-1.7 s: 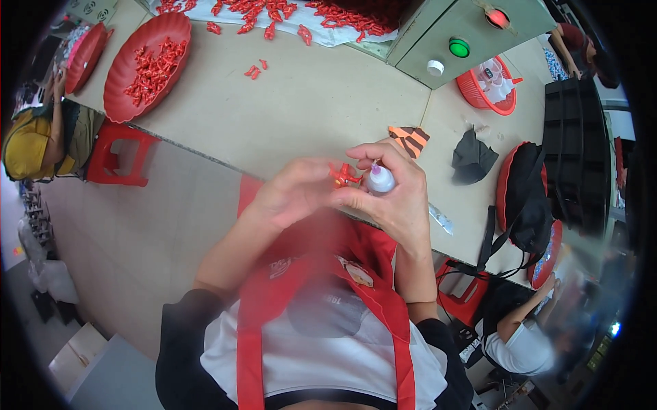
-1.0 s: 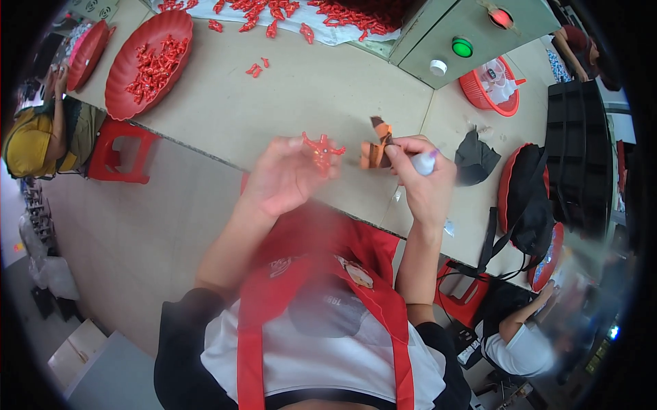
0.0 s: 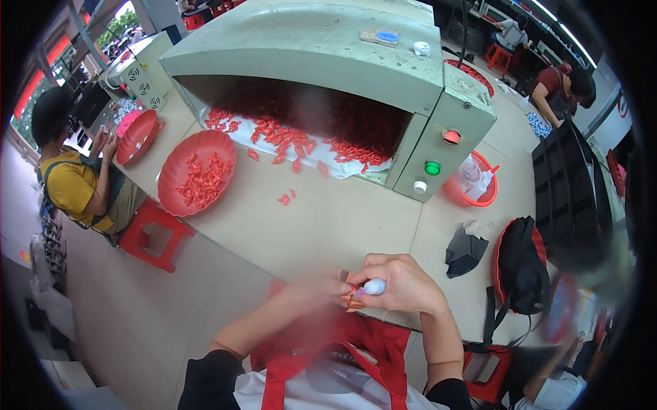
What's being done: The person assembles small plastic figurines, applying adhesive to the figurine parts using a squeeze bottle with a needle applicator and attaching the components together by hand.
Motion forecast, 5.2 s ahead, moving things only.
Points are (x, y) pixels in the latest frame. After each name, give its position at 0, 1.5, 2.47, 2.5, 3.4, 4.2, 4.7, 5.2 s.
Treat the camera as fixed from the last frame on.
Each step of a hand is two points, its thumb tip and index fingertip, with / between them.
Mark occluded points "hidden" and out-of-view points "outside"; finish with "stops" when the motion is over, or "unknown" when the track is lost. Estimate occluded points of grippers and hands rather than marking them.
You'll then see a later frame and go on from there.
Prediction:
white squeeze bottle with purple needle tip: (375, 287) (393, 302) (415, 298) (415, 298) (413, 290) (416, 284) (414, 285) (409, 280)
red plastic figurine: hidden (354, 269) (375, 277) (375, 277) (373, 275) (372, 279) (372, 280) (367, 274)
orange and brown striped cloth: (351, 292) (407, 252) stops
left hand: (348, 283)/(354, 285) (334, 258)/(358, 264) (370, 285)/(372, 268) (370, 284)/(372, 268) (367, 282)/(369, 268) (375, 289)/(371, 272) (370, 291)/(369, 273) (351, 269)/(363, 274)
right hand: (362, 296)/(357, 284) (369, 293)/(382, 276) (388, 290)/(390, 282) (389, 290)/(390, 282) (389, 283)/(388, 279) (389, 286)/(391, 280) (387, 290)/(388, 284) (386, 280)/(385, 277)

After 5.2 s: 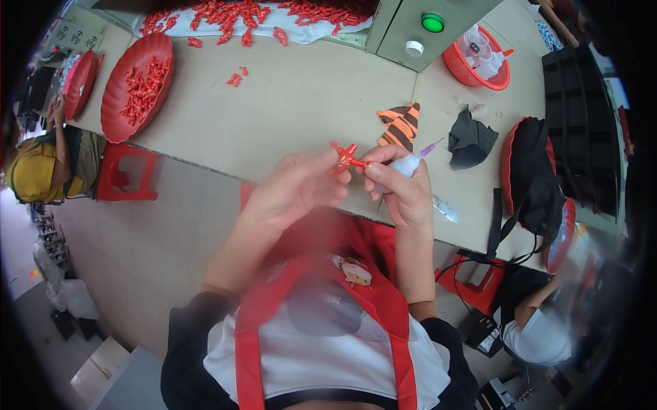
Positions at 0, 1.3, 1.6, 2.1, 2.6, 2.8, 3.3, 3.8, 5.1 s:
white squeeze bottle with purple needle tip: (404, 167) (411, 165) (391, 190) (394, 196) (396, 197) (404, 188) (406, 181) (405, 186) (402, 188)
red plastic figurine: (346, 158) (334, 152) (353, 154) (357, 168) (358, 169) (362, 165) (355, 164) stops
left hand: (324, 152)/(341, 158) (332, 166)/(345, 141) (340, 159)/(353, 148) (337, 153)/(343, 145) (337, 158)/(342, 149) (343, 164)/(346, 144) (353, 179)/(355, 140) (347, 173)/(345, 141) (338, 172)/(343, 141)
right hand: (373, 166)/(371, 161) (368, 164)/(376, 154) (358, 176)/(368, 156) (367, 179)/(370, 161) (367, 177)/(371, 161) (366, 177)/(374, 156) (365, 175)/(367, 156) (362, 177)/(366, 157) (359, 179)/(366, 159)

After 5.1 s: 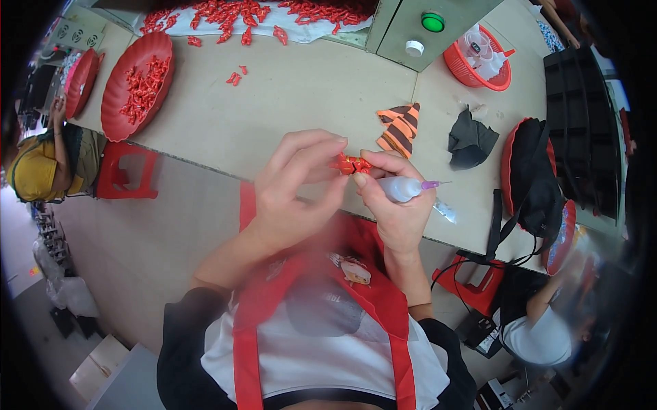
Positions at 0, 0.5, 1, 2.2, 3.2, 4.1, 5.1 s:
white squeeze bottle with purple needle tip: (401, 189) (401, 185) (395, 190) (370, 164) (394, 213) hidden (391, 210)
red plastic figurine: (352, 165) (350, 164) (347, 165) hidden (322, 153) stops
orange and brown striped cloth: (398, 128) (398, 128) (398, 128) (328, 153) (390, 121) stops
left hand: (337, 173)/(342, 142) (340, 169)/(344, 141) (335, 177)/(335, 142) (322, 156)/(325, 134) (311, 158)/(316, 137) stops
right hand: (358, 180)/(365, 160) (358, 177)/(362, 160) (354, 178)/(358, 161) (341, 155)/(346, 145) (370, 214)/(396, 185) unknown

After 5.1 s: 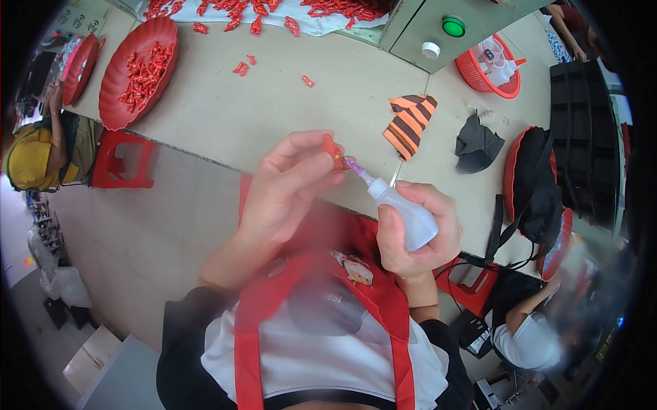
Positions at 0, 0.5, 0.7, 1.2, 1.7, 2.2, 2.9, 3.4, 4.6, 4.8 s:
white squeeze bottle with purple needle tip: (406, 214) (405, 215) (405, 214) (404, 216) (402, 223) (345, 117) (362, 109) (411, 171) hidden hidden
red plastic figurine: (335, 153) (333, 152) (334, 151) (334, 151) (334, 157) (261, 125) (277, 124) (291, 97) (257, 172) (254, 178)
small red figurine limb: (307, 81) (307, 81) (307, 81) (307, 81) (307, 81) (307, 81) (310, 113) hidden hidden hidden
left hand: (323, 158)/(328, 136) (320, 156)/(328, 135) (320, 156)/(328, 135) (321, 156)/(329, 134) (321, 160)/(329, 139) (248, 132)/(256, 114) (260, 129)/(270, 111) (281, 100)/(282, 87) (244, 181)/(246, 159) (239, 185)/(240, 165)
right hand: (383, 207)/(406, 186) (381, 207)/(405, 186) (383, 206)/(407, 185) (382, 208)/(405, 188) (381, 215)/(402, 195) (333, 121)/(337, 112) (321, 117)/(321, 112) (386, 163)/(388, 161) (346, 179)/(351, 169) (345, 185)/(349, 177)

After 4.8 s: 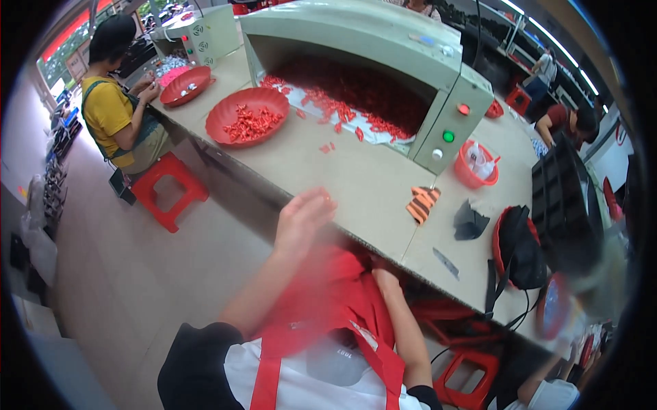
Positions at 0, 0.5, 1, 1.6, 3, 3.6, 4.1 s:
white squeeze bottle with purple needle tip: hidden (396, 288) (445, 246) (447, 232) (439, 242) (433, 238) (433, 233)
red plastic figurine: (328, 200) (350, 199) (408, 226) (411, 222) (410, 220) (406, 230) (407, 227)
small red figurine limb: hidden (377, 274) (418, 234) (420, 223) (418, 223) (409, 236) hidden
left hand: (318, 200)/(321, 191) (338, 197)/(345, 188) (401, 225)/(409, 219) (405, 222)/(411, 216) (404, 228)/(410, 218) (400, 243)/(408, 224) (401, 240)/(408, 223)
right hand: (366, 262)/(370, 258) (383, 282)/(383, 280) (424, 246)/(427, 240) (426, 230)/(428, 223) (422, 232)/(429, 224) (412, 240)/(418, 233) (411, 237)/(418, 231)

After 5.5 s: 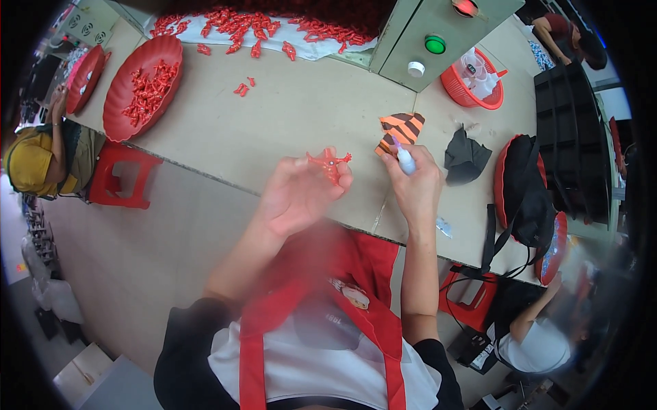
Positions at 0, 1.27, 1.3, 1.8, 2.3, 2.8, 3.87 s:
white squeeze bottle with purple needle tip: (406, 161) (412, 226) (415, 222) (429, 211) (406, 210) (423, 207) (452, 203)
red plastic figurine: (328, 164) (374, 210) (375, 208) (375, 179) (383, 171) (380, 173) hidden
orange and brown striped cloth: (400, 131) (382, 195) (383, 194) (399, 188) (394, 167) (387, 189) (411, 178)
left hand: (303, 156)/(328, 153) (372, 227)/(379, 204) (370, 224)/(378, 201) (375, 194)/(378, 170) (383, 181)/(383, 161) (369, 170)/(379, 162) unknown
right hand: (389, 156)/(401, 151) (396, 222)/(389, 211) (398, 218)/(394, 207) (414, 200)/(414, 188) (383, 192)/(396, 180) (407, 188)/(418, 177) (437, 188)/(444, 182)

